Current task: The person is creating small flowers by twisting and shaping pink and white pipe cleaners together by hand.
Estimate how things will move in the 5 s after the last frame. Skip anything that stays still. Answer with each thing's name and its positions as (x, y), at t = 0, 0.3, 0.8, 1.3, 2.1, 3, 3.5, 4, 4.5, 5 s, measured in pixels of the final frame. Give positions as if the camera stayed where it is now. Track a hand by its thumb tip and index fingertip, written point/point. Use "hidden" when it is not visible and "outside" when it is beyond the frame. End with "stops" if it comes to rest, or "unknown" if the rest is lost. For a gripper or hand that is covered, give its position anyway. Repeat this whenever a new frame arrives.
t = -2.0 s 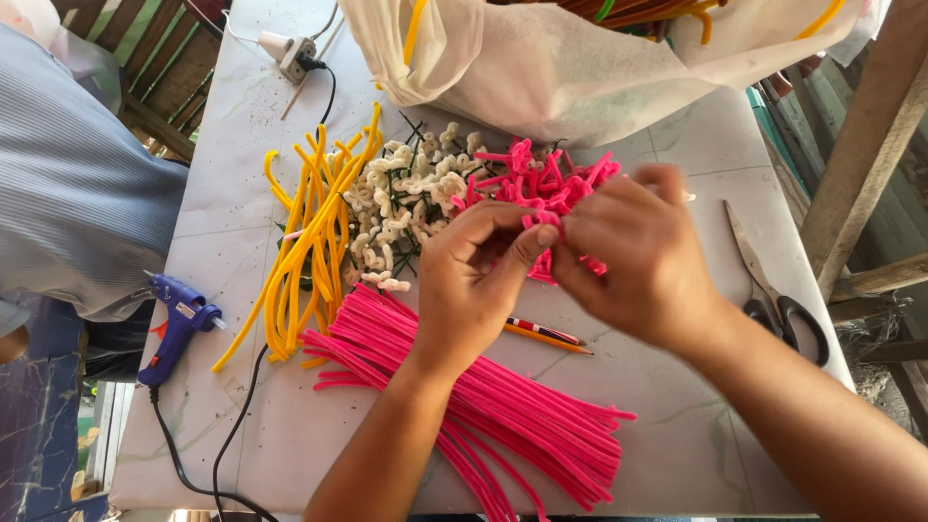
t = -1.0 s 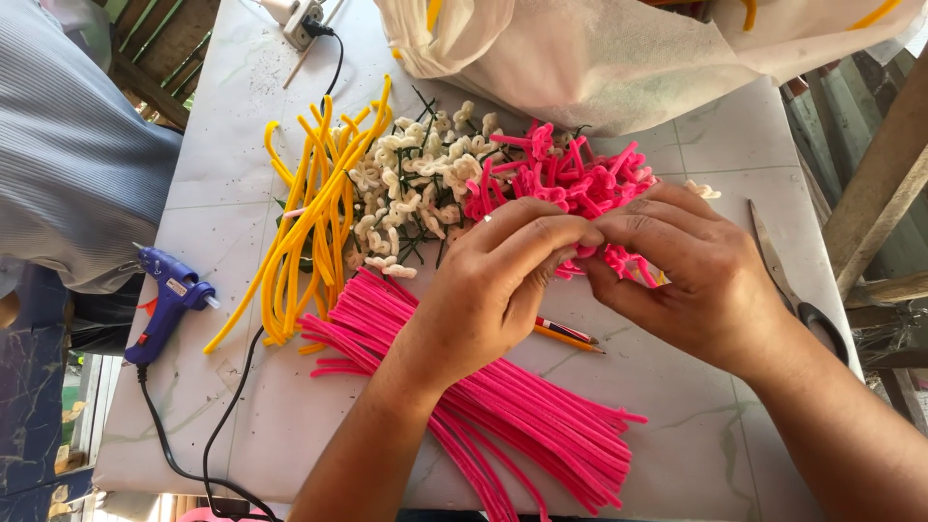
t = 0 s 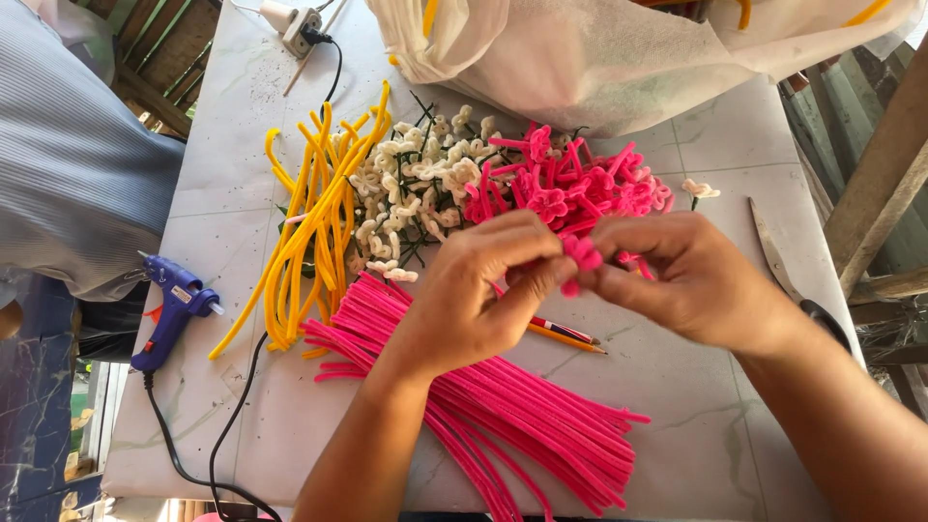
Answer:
pink pipe cleaner flower: (581, 254) (564, 221) (583, 244) (585, 254) (599, 256) (572, 250) (598, 257) (597, 251) (582, 247) (572, 232)
left hand: (576, 265)/(564, 281) (560, 235)/(552, 257) (576, 254)/(574, 255) (557, 258)/(571, 261) (557, 257)/(604, 231) (580, 254)/(578, 251) (584, 262)/(587, 249) (586, 252)/(593, 239) (568, 252)/(572, 249) (574, 244)/(567, 236)
right hand: (586, 274)/(576, 278) (586, 246)/(588, 235) (588, 263)/(590, 238) (587, 266)/(595, 253) (597, 256)/(580, 282) (589, 249)/(586, 239) (603, 258)/(599, 252) (598, 251)/(588, 286) (584, 261)/(591, 226) (595, 247)/(588, 237)

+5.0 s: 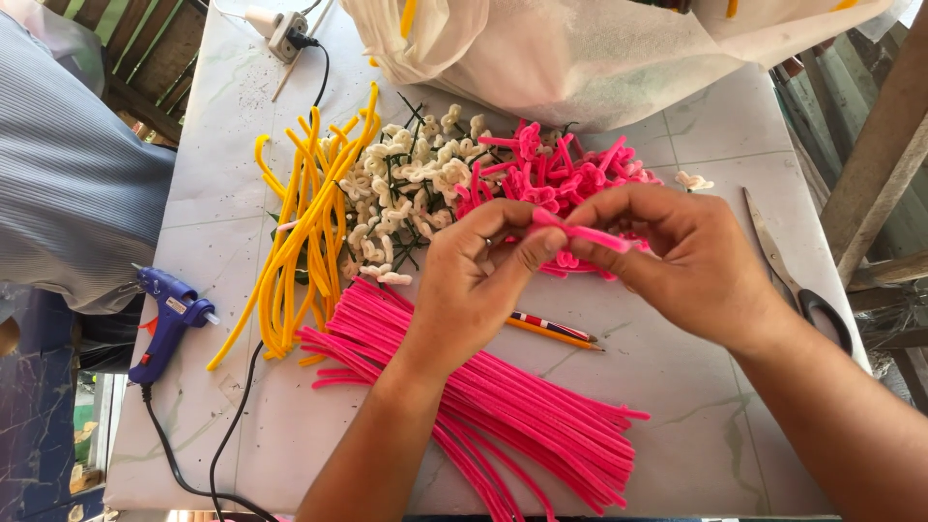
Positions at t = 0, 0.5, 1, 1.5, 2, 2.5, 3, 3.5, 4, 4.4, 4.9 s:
pink pipe cleaner flower: (558, 228) (569, 264) (564, 236) (574, 198) (618, 171) (567, 131) (566, 142) (599, 117) (576, 117) (590, 155) (589, 174)
left hand: (559, 239)/(553, 232) (574, 264)/(550, 285) (561, 244)/(557, 242) (574, 227)/(564, 217) (613, 173)/(616, 162) (569, 145)/(563, 135) (567, 166)/(554, 156) (583, 139)/(583, 160) (559, 127)/(562, 114) (578, 160)/(571, 171) (573, 195)/(562, 194)
right hand: (582, 242)/(575, 232) (580, 272)/(586, 311) (570, 248)/(580, 232) (609, 199)/(599, 188) (614, 148)/(600, 120) (589, 144)/(592, 137) (580, 153)/(585, 145) (619, 118)/(626, 114) (582, 142)/(597, 118) (608, 153)/(605, 159) (619, 179)/(607, 181)

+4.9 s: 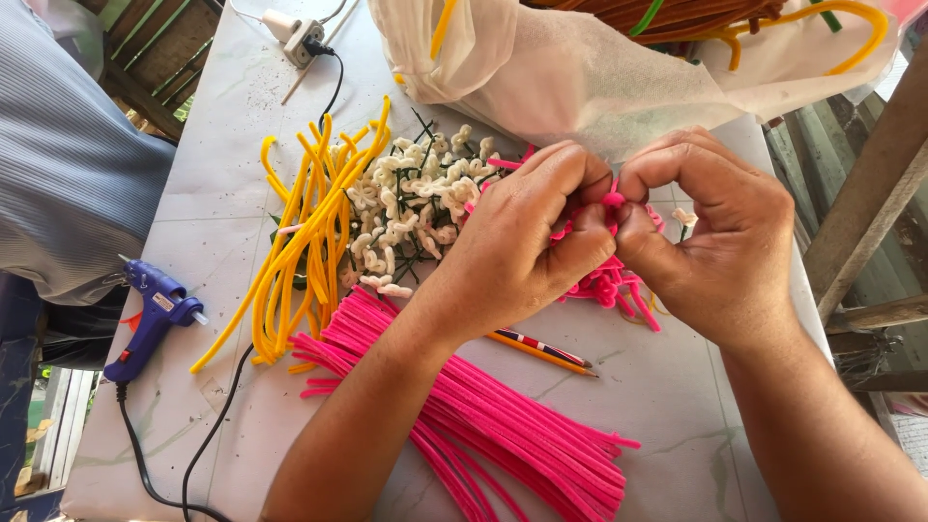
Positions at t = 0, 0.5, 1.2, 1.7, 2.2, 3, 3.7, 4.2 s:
pink pipe cleaner flower: (613, 200) (623, 170) (622, 200) (624, 181) (631, 189) (658, 223) (633, 191) (654, 187)
left hand: (599, 218)/(589, 216) (598, 189)/(600, 179) (605, 213)/(602, 217) (599, 190)/(616, 184) (605, 181)/(628, 174) (631, 234)/(652, 223) (623, 203)/(629, 199) (634, 190)/(624, 209)
right hand: (637, 207)/(628, 208) (638, 174)/(646, 149) (630, 205)/(630, 213) (651, 187)/(645, 179) (654, 180)/(655, 175) (677, 213)/(668, 208) (639, 195)/(656, 181) (656, 188)/(682, 176)

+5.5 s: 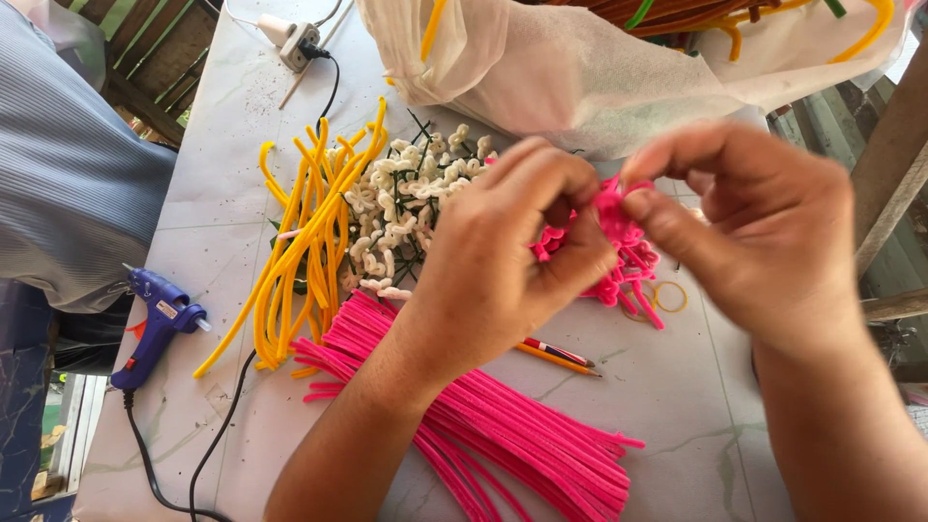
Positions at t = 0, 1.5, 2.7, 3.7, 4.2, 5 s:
pink pipe cleaner flower: (618, 206) (623, 178) (596, 191) (633, 229) (624, 220) (620, 188)
left hand: (594, 223)/(586, 219) (601, 184)/(601, 195) (579, 194)/(580, 200) (630, 231)/(657, 221) (639, 237)/(666, 224) (617, 189)/(630, 179)
right hand: (630, 199)/(637, 183) (613, 185)/(629, 171) (626, 186)/(630, 160) (638, 204)/(628, 205) (640, 203)/(631, 206) (620, 171)/(631, 177)

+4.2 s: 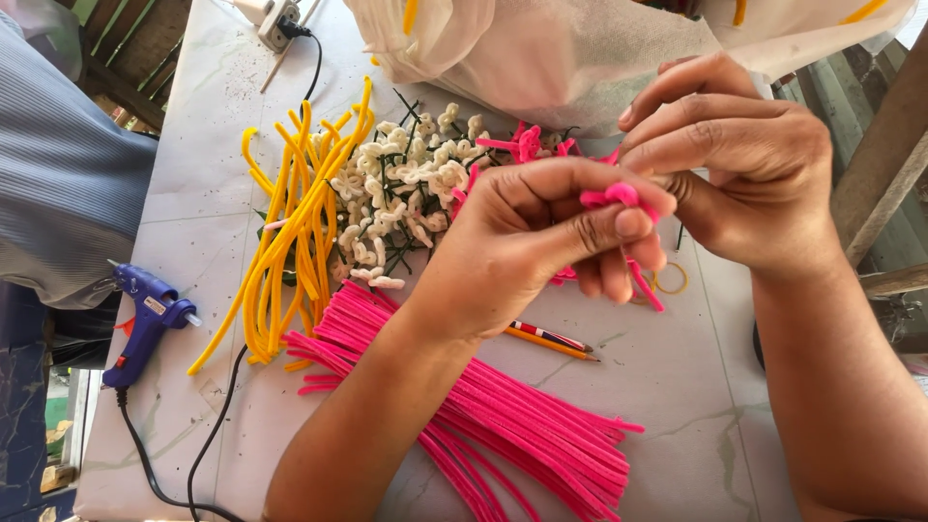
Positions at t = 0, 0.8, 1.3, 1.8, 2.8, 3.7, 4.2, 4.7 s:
pink pipe cleaner flower: (621, 199) (616, 163) (582, 186) hidden hidden hidden hidden hidden
pink pipe cleaner: hidden hidden hidden hidden hidden (567, 311) (500, 294) (537, 270)
pair of pencils, yellow and red: (525, 331) (525, 331) (525, 331) (525, 331) (525, 331) (525, 331) (525, 331) (558, 269)
left hand: (636, 216)/(665, 201) (612, 165)/(627, 154) (413, 79)/(421, 60) (241, 248)/(315, 137) (404, 337)/(405, 332) (420, 473)/(413, 379) (422, 358)/(425, 338) (444, 287)/(436, 280)
right hand: (638, 179)/(628, 182) (617, 146)/(629, 151) (605, 181)/(608, 140) (556, 279)/(553, 267) (492, 404)/(487, 395) (632, 303)/(602, 287) (575, 295)/(534, 284) (598, 277)/(591, 260)

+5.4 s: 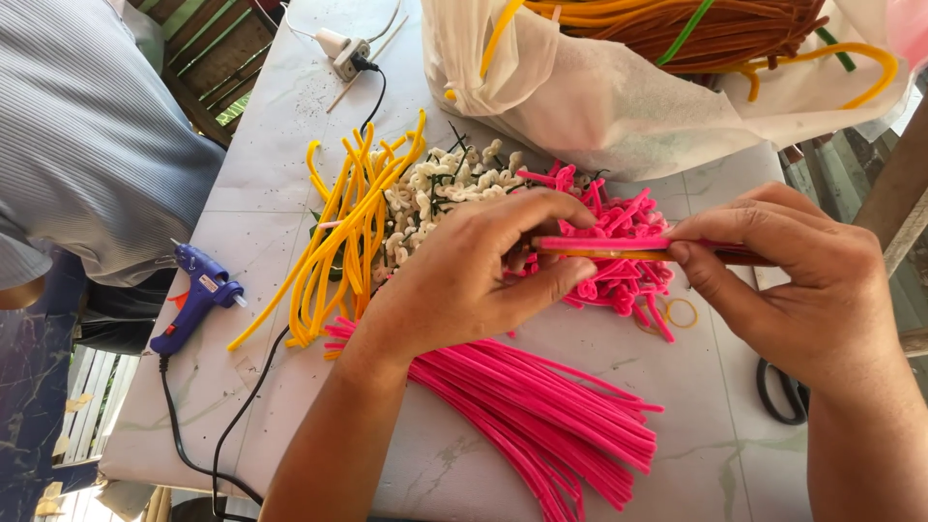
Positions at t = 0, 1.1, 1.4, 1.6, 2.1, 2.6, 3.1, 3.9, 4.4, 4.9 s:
pink pipe cleaner: (616, 244) (632, 254) (560, 242) (592, 250) (588, 265) (593, 255) (589, 232) (674, 157) (634, 191) (626, 191)
pair of pencils, yellow and red: (652, 252) (677, 278) (646, 204) (652, 251) (652, 265) (626, 251) (677, 222) (737, 123) (700, 129) (667, 134)
left hand: (591, 267)/(590, 237) (606, 285)/(598, 262) (550, 250)/(548, 228) (565, 266)/(559, 246) (568, 272)/(562, 253) (578, 266)/(572, 249) (553, 233)/(563, 221) (604, 208)/(665, 142) (624, 211)/(648, 173) (632, 213)/(625, 151)
right hand: (676, 248)/(675, 236) (709, 159)/(664, 188) (609, 308)/(597, 307) (696, 205)/(659, 213) (665, 225)/(654, 243) (649, 258)/(638, 266) (605, 252)/(611, 267) (684, 161)/(684, 195) (656, 210)/(658, 216) (648, 192)/(667, 215)

